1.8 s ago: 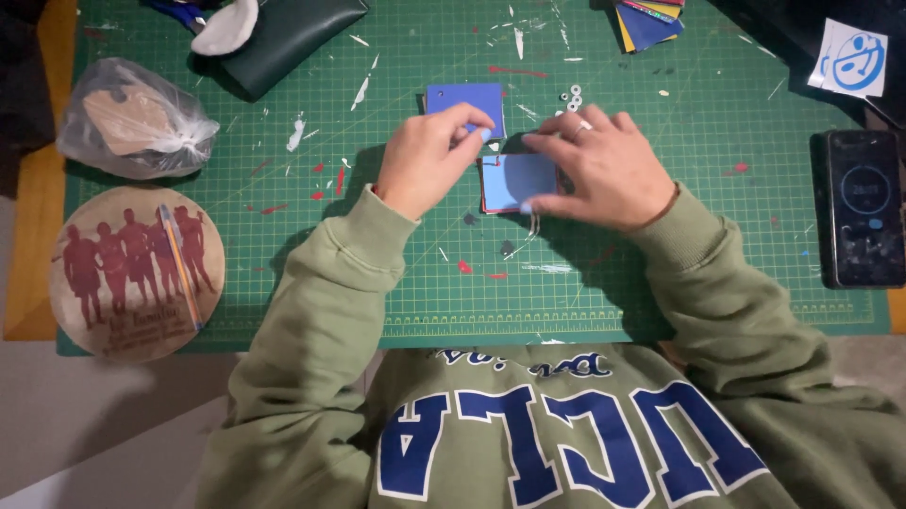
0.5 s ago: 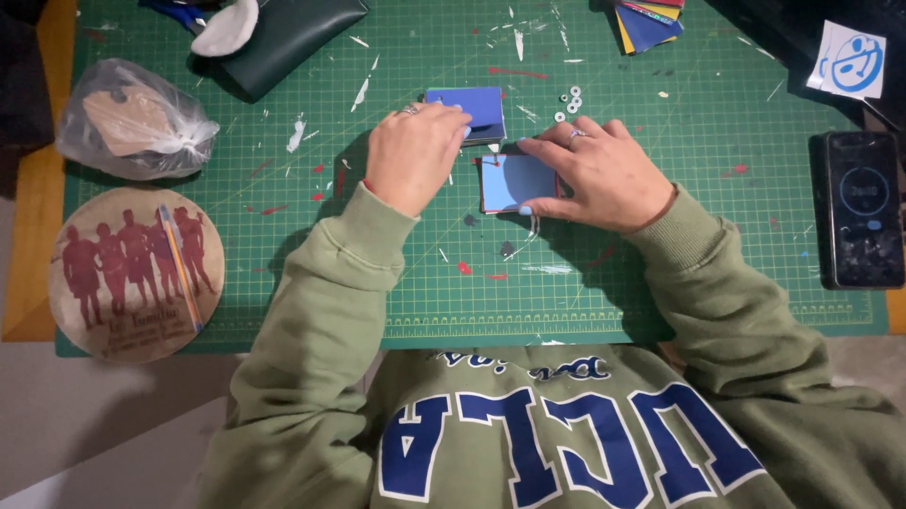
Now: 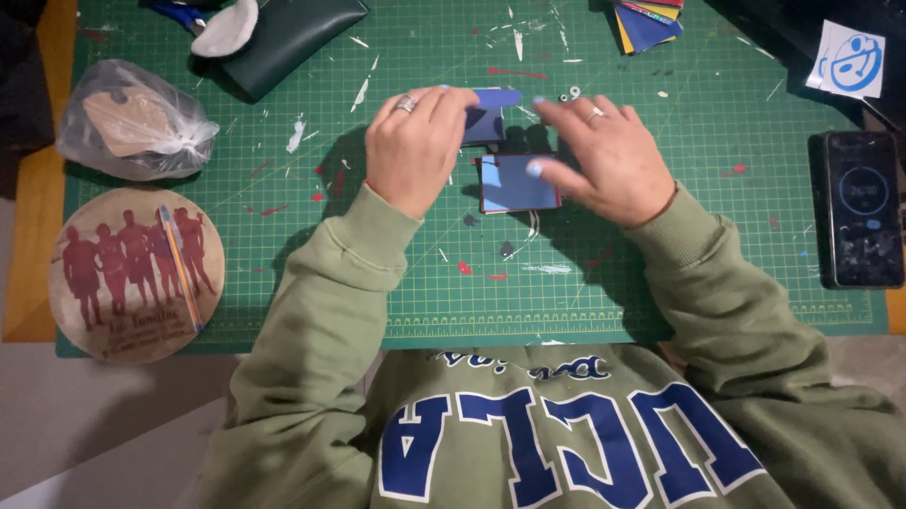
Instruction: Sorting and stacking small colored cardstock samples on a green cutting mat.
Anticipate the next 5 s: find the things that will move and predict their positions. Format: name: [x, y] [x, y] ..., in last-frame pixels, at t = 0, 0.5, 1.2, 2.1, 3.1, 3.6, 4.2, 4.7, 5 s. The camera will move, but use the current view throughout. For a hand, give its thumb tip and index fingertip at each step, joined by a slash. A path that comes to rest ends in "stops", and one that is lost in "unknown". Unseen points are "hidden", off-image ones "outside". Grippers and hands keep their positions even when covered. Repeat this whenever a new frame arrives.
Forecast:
royal blue card: [481, 99] [520, 144] [518, 176] [519, 182] [517, 186] [517, 186] [517, 186] [517, 186] hidden
dark navy card: [470, 123] [470, 123] [470, 123] [470, 123] [467, 105] [469, 101] [520, 138] [540, 170] [534, 174]
left hand: [456, 103]/[472, 103] [502, 129]/[515, 129] [476, 128]/[491, 118] [461, 117]/[478, 114] [460, 127]/[468, 119] [456, 114]/[461, 109] [530, 163]/[518, 130] [476, 138]/[495, 118] [478, 140]/[501, 128]
right hand: [531, 172]/[538, 101] [567, 134]/[547, 111] [545, 153]/[517, 138] [522, 225]/[523, 145] [520, 216]/[526, 147] [519, 187]/[532, 129] [557, 138]/[540, 101] [563, 142]/[540, 138] [559, 148]/[535, 143]

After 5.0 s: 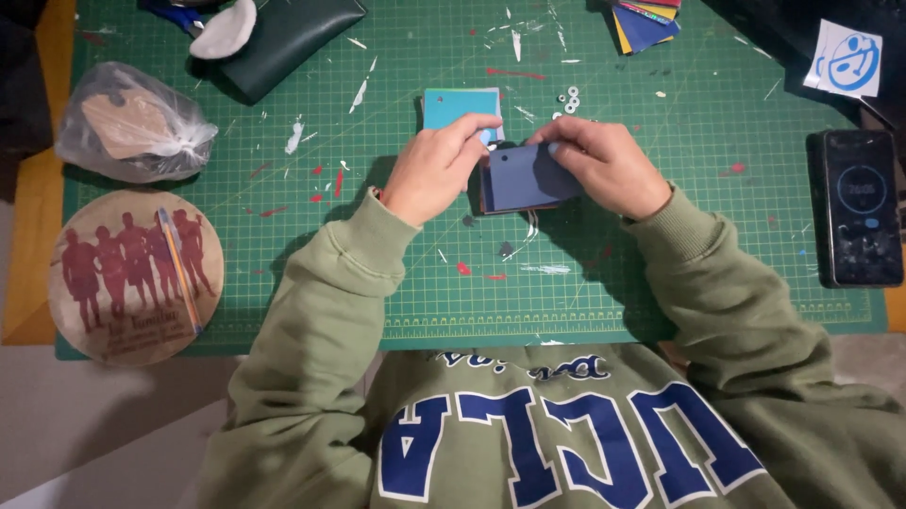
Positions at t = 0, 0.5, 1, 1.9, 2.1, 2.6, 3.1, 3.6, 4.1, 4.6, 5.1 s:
turquoise card: [460, 115] [460, 115] [460, 115] [460, 110] [461, 109] [463, 110] [465, 97] [517, 147] [558, 133] [521, 177] [517, 180]
left hand: [475, 141]/[498, 129] [482, 128]/[494, 156] [482, 154]/[496, 147] [456, 142]/[457, 102] [460, 137]/[459, 107] [461, 129]/[455, 126] [454, 109]/[456, 107] [511, 139]/[513, 163] [465, 121]/[469, 94] [468, 129]/[471, 116] [481, 136]/[475, 138]
right hand: [556, 149]/[532, 143] [548, 154]/[526, 140] [548, 159]/[527, 140] [517, 220]/[510, 145] [511, 224]/[510, 145] [511, 214]/[512, 149] [511, 207]/[517, 144] [549, 143]/[532, 130] [584, 107]/[569, 109] [538, 147]/[524, 144] [536, 151]/[520, 147]

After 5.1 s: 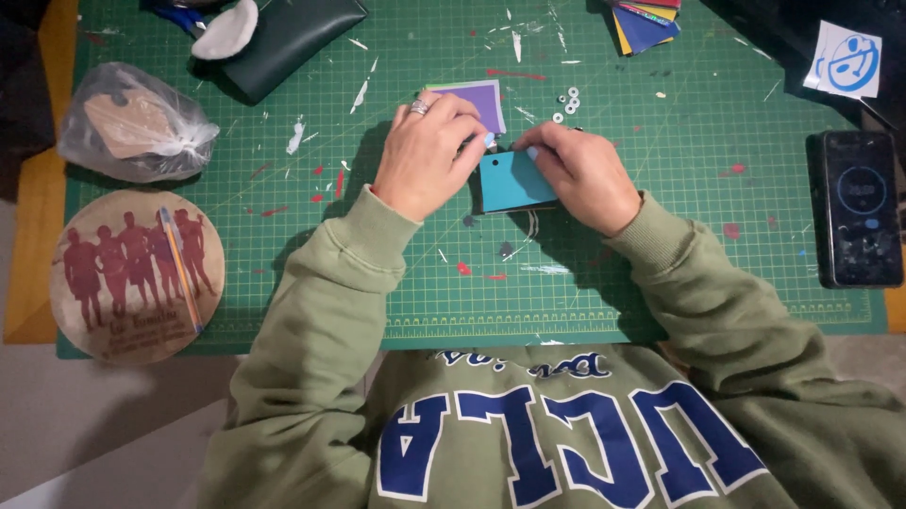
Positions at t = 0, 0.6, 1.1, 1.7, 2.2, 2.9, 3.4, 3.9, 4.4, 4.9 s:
purple card: [463, 110] [463, 110] [463, 110] [463, 110] [466, 110] [462, 104] [469, 113] [521, 146] [531, 159] [518, 173]
left hand: [482, 136]/[476, 138] [490, 137]/[478, 152] [493, 137]/[480, 158] [483, 140]/[480, 146] [464, 136]/[469, 115] [454, 118]/[452, 117] [462, 134]/[458, 129] [509, 136]/[514, 151] [467, 113]/[477, 107] [481, 141]/[501, 127]
right hand: [537, 151]/[521, 147] [539, 149]/[522, 143] [534, 150]/[521, 140] [534, 155]/[524, 147] [519, 159]/[545, 144] [533, 155]/[536, 139] [536, 154]/[538, 138] [564, 109]/[529, 115] [562, 135]/[535, 127] [542, 155]/[521, 141]

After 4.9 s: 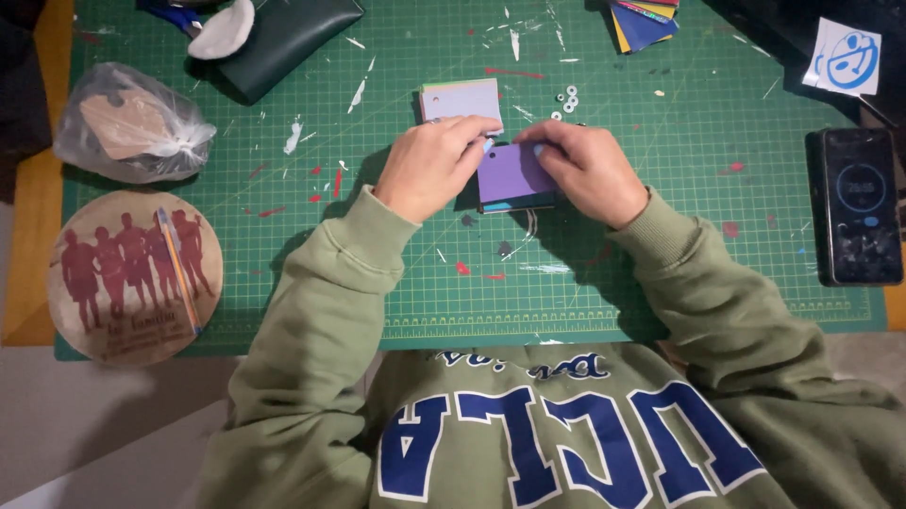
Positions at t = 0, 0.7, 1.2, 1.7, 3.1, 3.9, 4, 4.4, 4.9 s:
pale lavender card: [460, 106] [460, 106] [460, 106] [464, 108] [459, 112] [459, 110] [459, 108] [461, 92] [513, 152]
left hand: [479, 140]/[499, 126] [484, 151]/[500, 140] [477, 136]/[484, 129] [462, 138]/[463, 120] [465, 133]/[454, 135] [462, 130]/[459, 134] [462, 128]/[459, 132] [445, 95]/[450, 95] [518, 160]/[508, 141]
right hand: [541, 154]/[520, 140] [538, 161]/[524, 143] [524, 220]/[520, 145] [519, 224]/[520, 147] [525, 167]/[531, 129] [525, 166]/[532, 132] [524, 166]/[531, 132] [531, 154]/[535, 116] [550, 141]/[533, 119]

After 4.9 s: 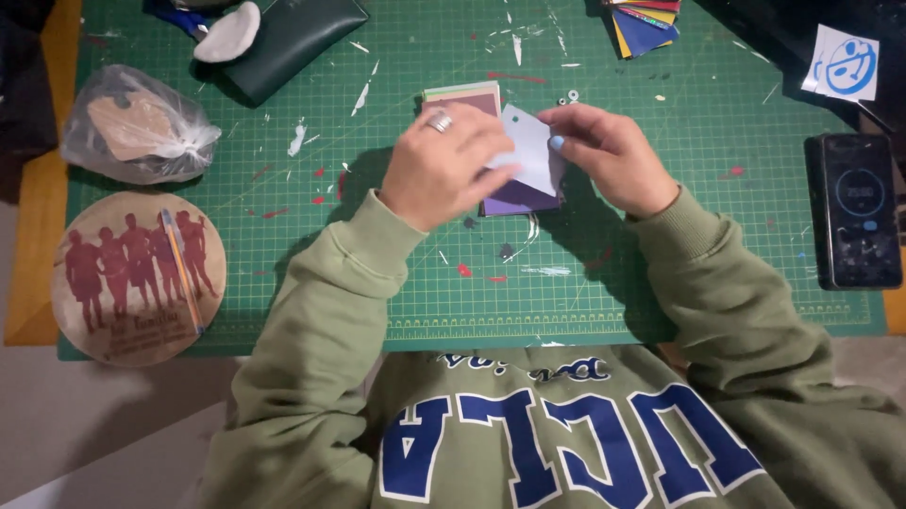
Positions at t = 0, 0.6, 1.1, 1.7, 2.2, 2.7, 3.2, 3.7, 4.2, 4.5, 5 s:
pale lavender card: [520, 148] [518, 176] [518, 184] [517, 190] [517, 190] [517, 190] [517, 190] [517, 190] [517, 190] hidden hidden
mauve brown card: [466, 109] [466, 109] [466, 109] [464, 117] [464, 111] [479, 106] [524, 146] [518, 175] [520, 178] [521, 181] [520, 189]
left hand: [520, 160]/[511, 142] [472, 135]/[489, 117] [479, 133]/[496, 124] [460, 126]/[459, 102] [466, 136]/[464, 123] [468, 108]/[470, 104] [521, 152]/[510, 139] [480, 131]/[489, 120] [482, 143]/[489, 136] [469, 132]/[471, 120] [461, 134]/[460, 113]
right hand: [552, 142]/[535, 121] [539, 152]/[517, 138] [536, 162]/[518, 149] [516, 222]/[522, 144] [519, 221]/[520, 148] [536, 156]/[535, 112] [556, 142]/[533, 120] [545, 156]/[522, 140] [543, 160]/[522, 144] [548, 154]/[520, 146] [518, 227]/[525, 145]

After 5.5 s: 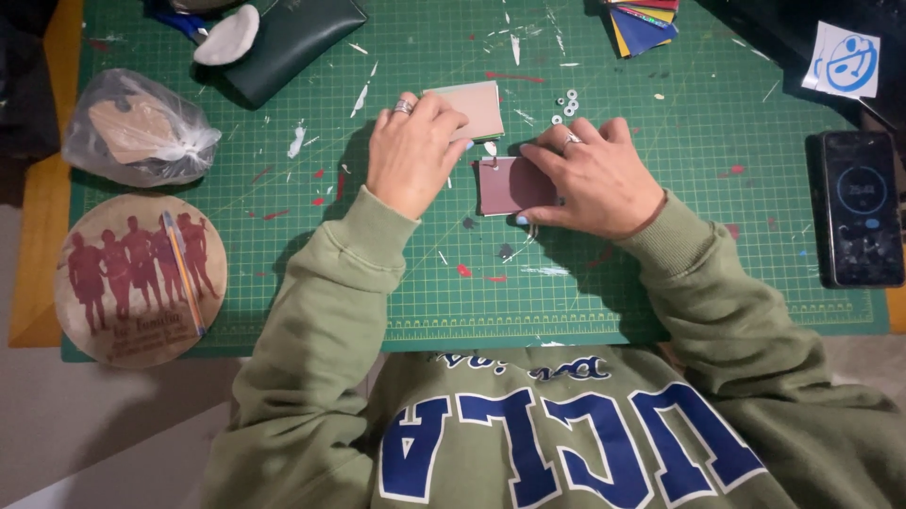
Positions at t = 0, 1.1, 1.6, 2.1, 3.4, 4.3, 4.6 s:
beige card: [464, 110] [462, 116] [466, 107] [520, 143] [520, 172] [521, 180] [519, 181]
left hand: [464, 145]/[458, 126] [462, 140]/[458, 138] [453, 110]/[453, 108] [529, 162]/[508, 167] [486, 153]/[504, 133] [482, 153]/[501, 141] [479, 149]/[497, 137]
right hand: [522, 224]/[527, 150] [520, 192]/[533, 139] [530, 165]/[536, 124] [551, 140]/[536, 107] [542, 156]/[523, 136] [538, 167]/[527, 146] [525, 187]/[533, 145]

